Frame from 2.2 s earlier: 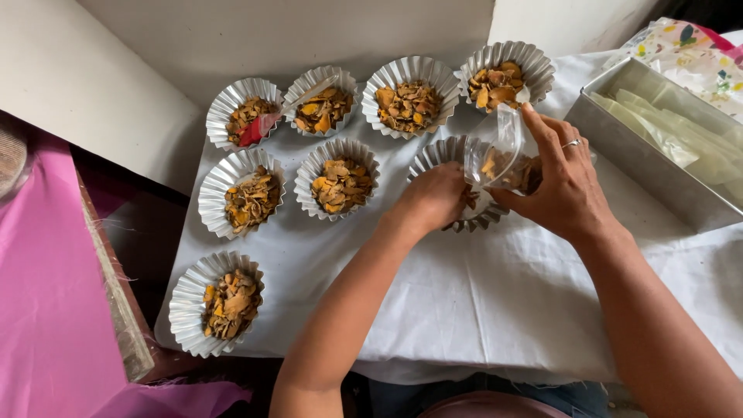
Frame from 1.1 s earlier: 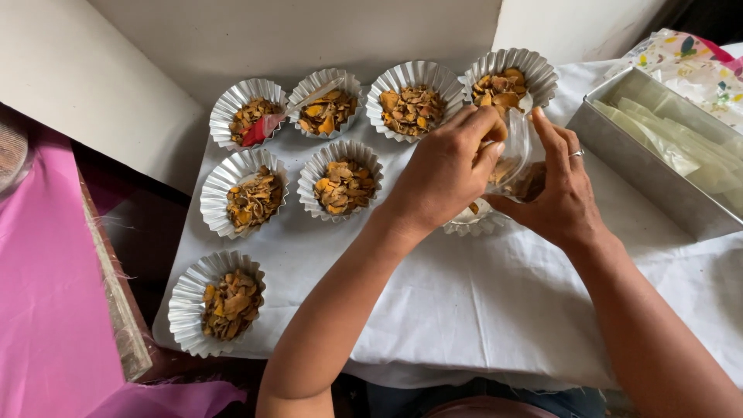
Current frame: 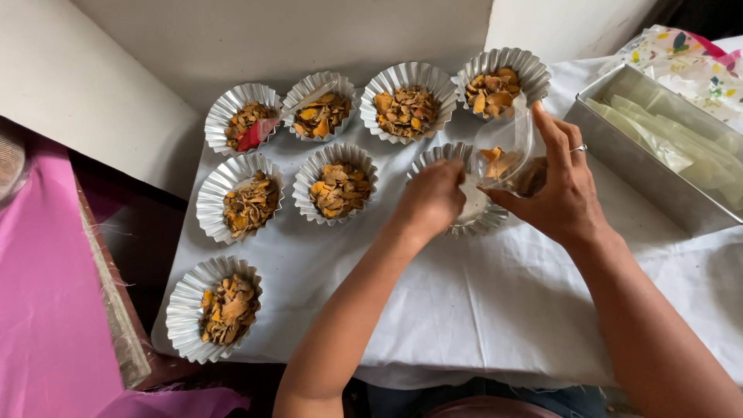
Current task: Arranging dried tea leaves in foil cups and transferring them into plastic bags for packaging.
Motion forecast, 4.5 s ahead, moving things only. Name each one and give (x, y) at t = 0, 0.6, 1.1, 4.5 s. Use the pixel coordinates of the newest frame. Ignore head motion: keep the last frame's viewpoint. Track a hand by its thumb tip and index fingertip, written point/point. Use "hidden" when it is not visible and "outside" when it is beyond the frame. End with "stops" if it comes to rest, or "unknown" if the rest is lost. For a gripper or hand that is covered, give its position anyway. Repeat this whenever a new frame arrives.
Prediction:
clear zip bag of dried slices: (510, 160) (514, 169) (504, 168) (493, 227)
left hand: (448, 193)/(459, 189) (499, 149)/(508, 130) (523, 201)/(507, 169) (456, 247)/(456, 222)
right hand: (489, 197)/(538, 110) (487, 195)/(532, 118) (506, 184)/(537, 123) unknown

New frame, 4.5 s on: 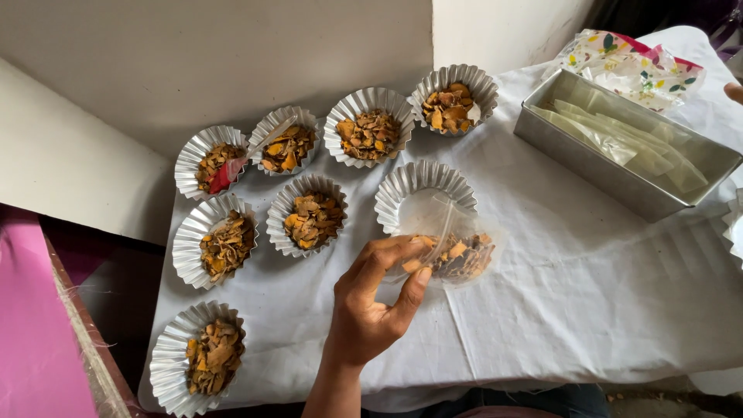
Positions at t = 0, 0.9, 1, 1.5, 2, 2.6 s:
clear zip bag of dried slices: (455, 247) (490, 247) (506, 253) (477, 283) (470, 242) (439, 224)
left hand: (423, 271)/(420, 246) (451, 276)/(445, 261) (472, 286)/(464, 271) (517, 335)/(491, 295) (423, 228)/(426, 218) (436, 181)/(432, 185)

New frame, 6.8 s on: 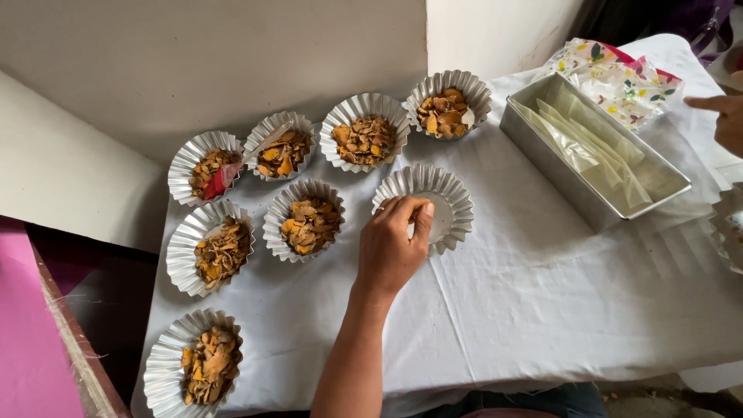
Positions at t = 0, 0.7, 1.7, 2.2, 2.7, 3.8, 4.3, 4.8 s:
fluted foil cup, nearly empty: (425, 208) (427, 208) (425, 207) (426, 207) (425, 207) (421, 205) (476, 194) (512, 181)
left hand: (427, 209)/(428, 210) (428, 209)/(429, 210) (429, 210)/(428, 211) (427, 209)/(427, 210) (425, 207)/(425, 209) (395, 204)/(384, 205) (424, 206)/(425, 192) (383, 198)/(374, 191)
right hand: (715, 90)/(678, 101) (724, 105)/(689, 96) (727, 102)/(697, 98) (710, 110)/(683, 96) (713, 103)/(695, 88) (593, 222)/(613, 157) (484, 247)/(478, 220) (481, 246)/(484, 211)

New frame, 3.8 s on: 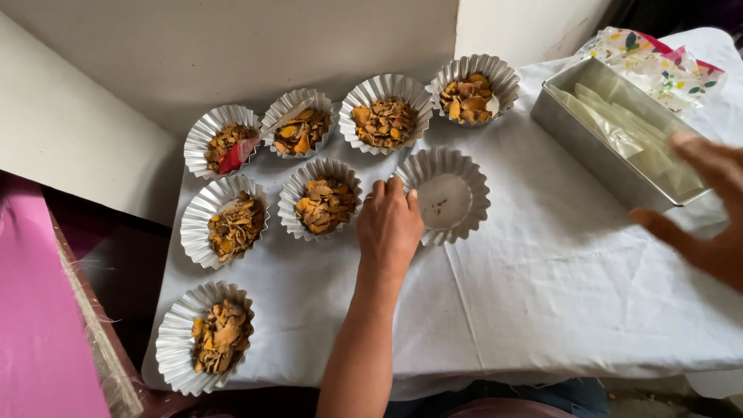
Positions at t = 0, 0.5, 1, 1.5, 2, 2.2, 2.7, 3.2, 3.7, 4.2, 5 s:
fluted foil cup, nearly empty: (440, 195) (499, 187) (540, 175) (537, 175) stops
fluted foil cup of orange dried slices: (319, 200) (319, 200) (319, 200) (320, 198) (380, 198) (425, 194) (426, 194) (426, 194) (426, 194) (426, 195) (419, 194)
fluted foil cup of brown dried slices: (206, 337) (206, 337) (206, 337) (206, 337) (206, 337) (206, 337) (206, 337) (229, 332) (308, 210) (303, 213) (303, 213)
left hand: (413, 192)/(402, 193) (445, 196)/(446, 182) (404, 185)/(395, 177) (354, 241)/(339, 227) (396, 231)/(401, 232) (434, 232)/(442, 236) (375, 280)/(355, 258) (275, 350)/(273, 330) (328, 250)/(334, 232) (405, 234)/(409, 221) (252, 168)/(249, 151)
right hand: (623, 222)/(652, 156) (502, 242)/(498, 214) (501, 241)/(506, 205) (496, 240)/(503, 204) (511, 228)/(510, 203) (521, 222)/(518, 206) (509, 236)/(511, 206) (508, 237)/(508, 210) (508, 241)/(505, 211) (522, 232)/(499, 224) (513, 242)/(503, 224)

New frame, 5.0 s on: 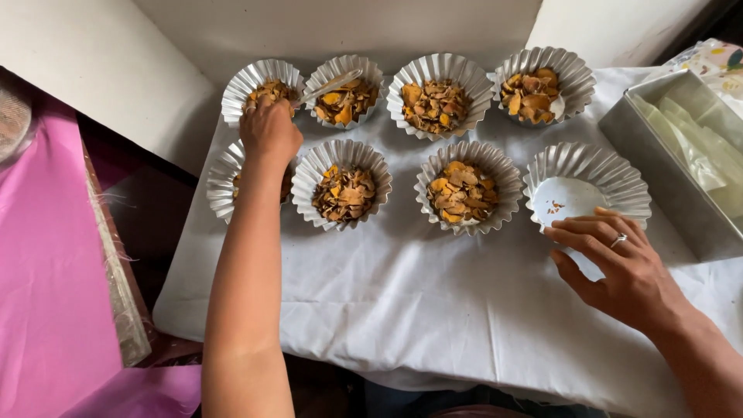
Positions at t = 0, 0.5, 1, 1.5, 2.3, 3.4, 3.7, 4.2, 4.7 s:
red silicone brush with clear handle: (311, 94) (311, 94) (303, 96) (226, 78) (397, 143) (445, 210) (394, 192) (382, 182) (403, 210)
dried orange-brown slice: hidden hidden hidden hidden hidden hidden (564, 201) (557, 183) (557, 183)
left hand: (289, 128)/(289, 111) (295, 111)/(289, 101) (301, 103)/(293, 98) (278, 94)/(285, 87) (443, 163)/(428, 155) (477, 189)/(466, 181) (442, 177)/(428, 163) (434, 164)/(419, 153) (460, 186)/(447, 172)
right hand: (556, 254)/(550, 233) (555, 254)/(550, 234) (553, 255)/(546, 234) (557, 247)/(555, 227) (475, 175)/(479, 168) (495, 194)/(494, 174) (580, 194)/(576, 178) (453, 173)/(458, 173) (484, 176)/(482, 169)

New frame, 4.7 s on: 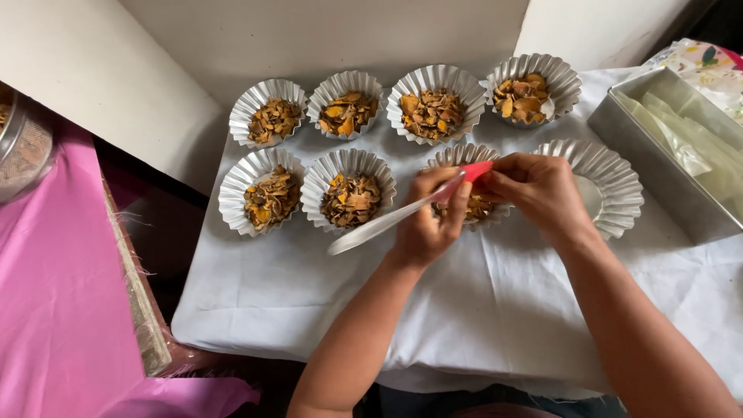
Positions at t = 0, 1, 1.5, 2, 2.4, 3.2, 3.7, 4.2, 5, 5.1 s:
red silicone brush with clear handle: (412, 208) (392, 181) (407, 187) (392, 184) (383, 184) (403, 193) (404, 188) (406, 178) (393, 181) (394, 182)
left hand: (465, 183)/(452, 171) (444, 165)/(431, 153) (458, 175)/(445, 162) (441, 171)/(430, 157) (437, 163)/(421, 153) (451, 173)/(440, 156) (451, 168)/(441, 152) (456, 170)/(444, 153) (443, 162)/(431, 147) (445, 161)/(432, 146)
right hand: (487, 174)/(485, 168) (465, 199)/(477, 200) (488, 175)/(483, 170) (531, 175)/(538, 193) (455, 190)/(454, 182) (564, 175)/(566, 162) (462, 212)/(456, 193) (498, 182)/(493, 157) (463, 218)/(470, 216) (463, 213)/(472, 216)

